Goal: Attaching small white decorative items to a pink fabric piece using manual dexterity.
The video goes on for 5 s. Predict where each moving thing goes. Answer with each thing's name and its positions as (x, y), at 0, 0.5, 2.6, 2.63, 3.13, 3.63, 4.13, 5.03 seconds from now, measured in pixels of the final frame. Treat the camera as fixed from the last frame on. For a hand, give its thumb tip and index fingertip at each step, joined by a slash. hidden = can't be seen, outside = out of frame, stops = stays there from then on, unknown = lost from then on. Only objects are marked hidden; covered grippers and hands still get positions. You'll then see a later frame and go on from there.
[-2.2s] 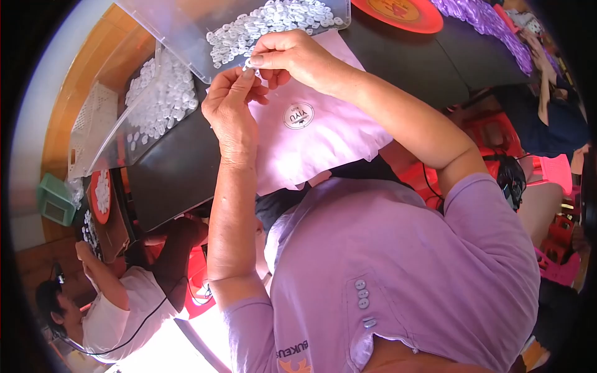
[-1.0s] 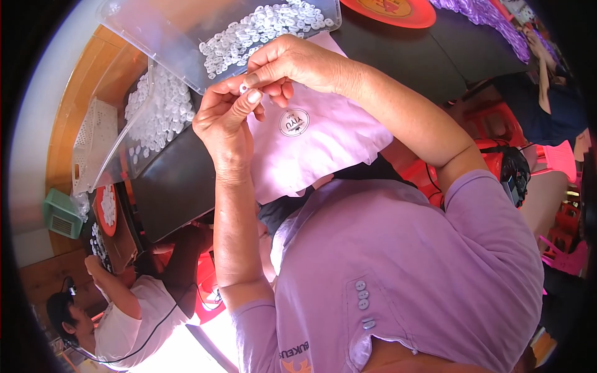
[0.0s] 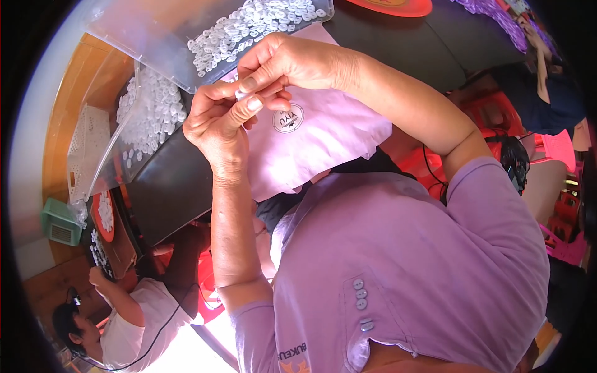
left hand: (257, 94)/(238, 88) (260, 91)/(235, 85) (87, 102)/(78, 113) (78, 104)/(70, 115) (264, 83)/(260, 77) (259, 83)/(262, 77) (241, 78)/(230, 68) (227, 99)/(221, 91)
right hand: (239, 89)/(260, 97) (239, 87)/(255, 96) (256, 73)/(260, 71) (253, 75)/(257, 73) (247, 29)/(249, 33) (245, 28)/(250, 30) (252, 71)/(246, 69) (280, 47)/(286, 45)

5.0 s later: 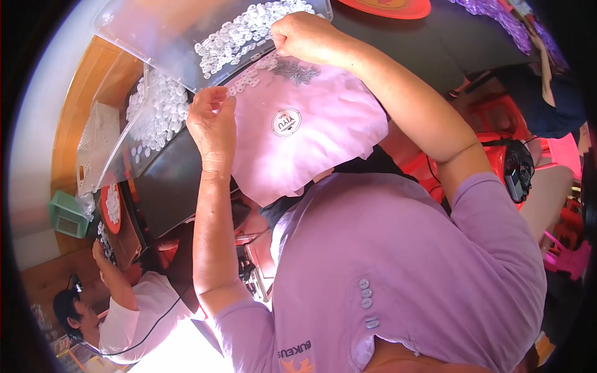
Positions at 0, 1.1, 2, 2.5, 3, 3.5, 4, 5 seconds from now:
pink fabric bag with round logo: (293, 124) (294, 111) stops
small white plastic disc: hidden hidden hidden (241, 62) (242, 69) (237, 73) stops
left hand: (232, 99)/(226, 91) (257, 74)/(255, 69) (254, 112)/(247, 110) (243, 83)/(235, 79) (246, 77)/(241, 75) (238, 75)/(237, 75) (230, 78)/(232, 78) (236, 79)/(233, 77)
right hand: (282, 50)/(287, 49) (309, 47)/(312, 45) (307, 45)/(309, 44) (240, 55)/(245, 54) (242, 66)/(243, 66) stops

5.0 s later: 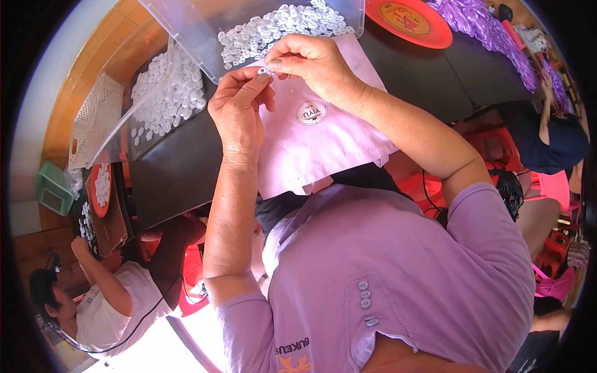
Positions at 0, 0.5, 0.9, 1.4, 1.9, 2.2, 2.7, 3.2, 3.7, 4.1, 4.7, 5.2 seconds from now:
small white plastic disc: (264, 71) (264, 73) (263, 73) (265, 71) (262, 73) (262, 72) (263, 71) (260, 75) (264, 74) (231, 72) (225, 69) (237, 69)
left hand: (262, 75)/(259, 72) (264, 76)/(260, 75) (263, 77)/(259, 77) (264, 76)/(263, 77) (265, 76)/(268, 79) (261, 73)/(265, 79) (264, 74)/(267, 77) (258, 75)/(261, 81) (263, 75)/(267, 81) (232, 74)/(235, 75) (220, 76)/(234, 66) (232, 74)/(238, 70)
right hand: (273, 65)/(270, 65) (274, 67)/(271, 68) (270, 70)/(268, 73) (274, 65)/(272, 67) (271, 71)/(269, 74) (274, 62)/(272, 59) (273, 70)/(275, 69) (271, 36)/(267, 37) (262, 37)/(255, 40) (267, 67)/(268, 64) (250, 103)/(242, 98) (259, 70)/(252, 66)

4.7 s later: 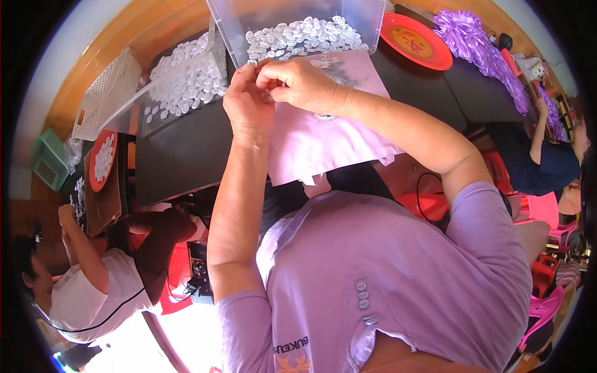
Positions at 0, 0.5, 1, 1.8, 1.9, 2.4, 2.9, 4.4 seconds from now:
small white plastic disc: (252, 62) (264, 64) (269, 67) (281, 70) (281, 69) (280, 70) (282, 70) (245, 70)
small white plastic cap: (286, 65) (283, 66) (299, 58) (296, 58) (296, 59) (295, 60) (298, 58) hidden
left hand: (246, 68)/(260, 62) (259, 67)/(264, 65) (268, 71)/(274, 71) (278, 71)/(281, 72) (278, 71)/(281, 72) (278, 71)/(281, 72) (280, 72)/(283, 73) (241, 74)/(246, 74)
right hand: (271, 96)/(265, 90) (284, 67)/(278, 64) (304, 55)/(293, 54) (299, 62)/(295, 55) (298, 62)/(293, 56) (297, 63)/(292, 57) (298, 62)/(295, 56) (291, 88)/(290, 87)

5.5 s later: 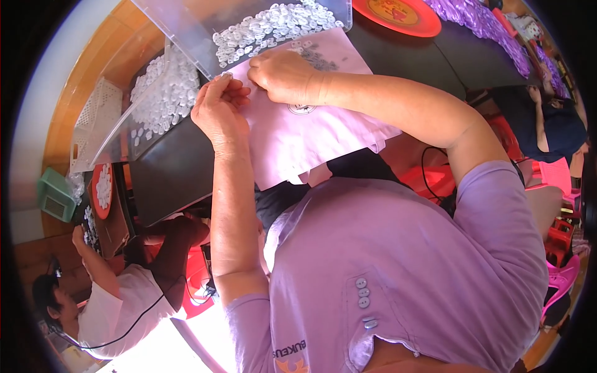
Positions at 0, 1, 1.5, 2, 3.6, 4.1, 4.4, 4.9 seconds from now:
small white plastic disc: (227, 75) (252, 70) (254, 72) (255, 71) (257, 70) (256, 73) (252, 71) (247, 73)
left hand: (225, 78)/(227, 78) (247, 74)/(251, 74) (250, 74)/(255, 75) unknown
right hand: (265, 84)/(264, 82) (262, 64)/(252, 62) (266, 65)/(255, 64) (265, 64)/(256, 63) (261, 58)/(262, 57) (262, 66)/(259, 65) (266, 61)/(269, 60) (292, 89)/(292, 82)

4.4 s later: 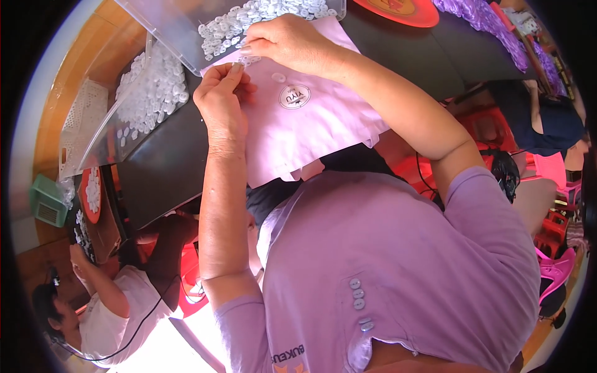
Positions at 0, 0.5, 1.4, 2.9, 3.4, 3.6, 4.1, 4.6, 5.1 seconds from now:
small white plastic disc: (239, 62) (234, 65) (243, 64) (254, 68) (255, 73) (256, 73) (248, 56) stops
small white plastic cap: (278, 77) (268, 70) (248, 57) hidden hidden hidden hidden hidden hidden
left hand: (237, 64)/(241, 69) (233, 66)/(238, 67) (239, 65)/(244, 68) (267, 70)/(250, 59) (273, 76)/(251, 67) (274, 76)/(251, 67) (251, 64)/(244, 64) (246, 61)/(250, 68) (247, 65)/(251, 71)
right hand: (254, 51)/(256, 49) (282, 79)/(282, 72) (246, 56)/(247, 59) (255, 61)/(265, 70) (257, 69)/(267, 78) (258, 70)/(267, 79) (252, 53)/(260, 60) (250, 49)/(259, 58) (251, 58)/(259, 65)

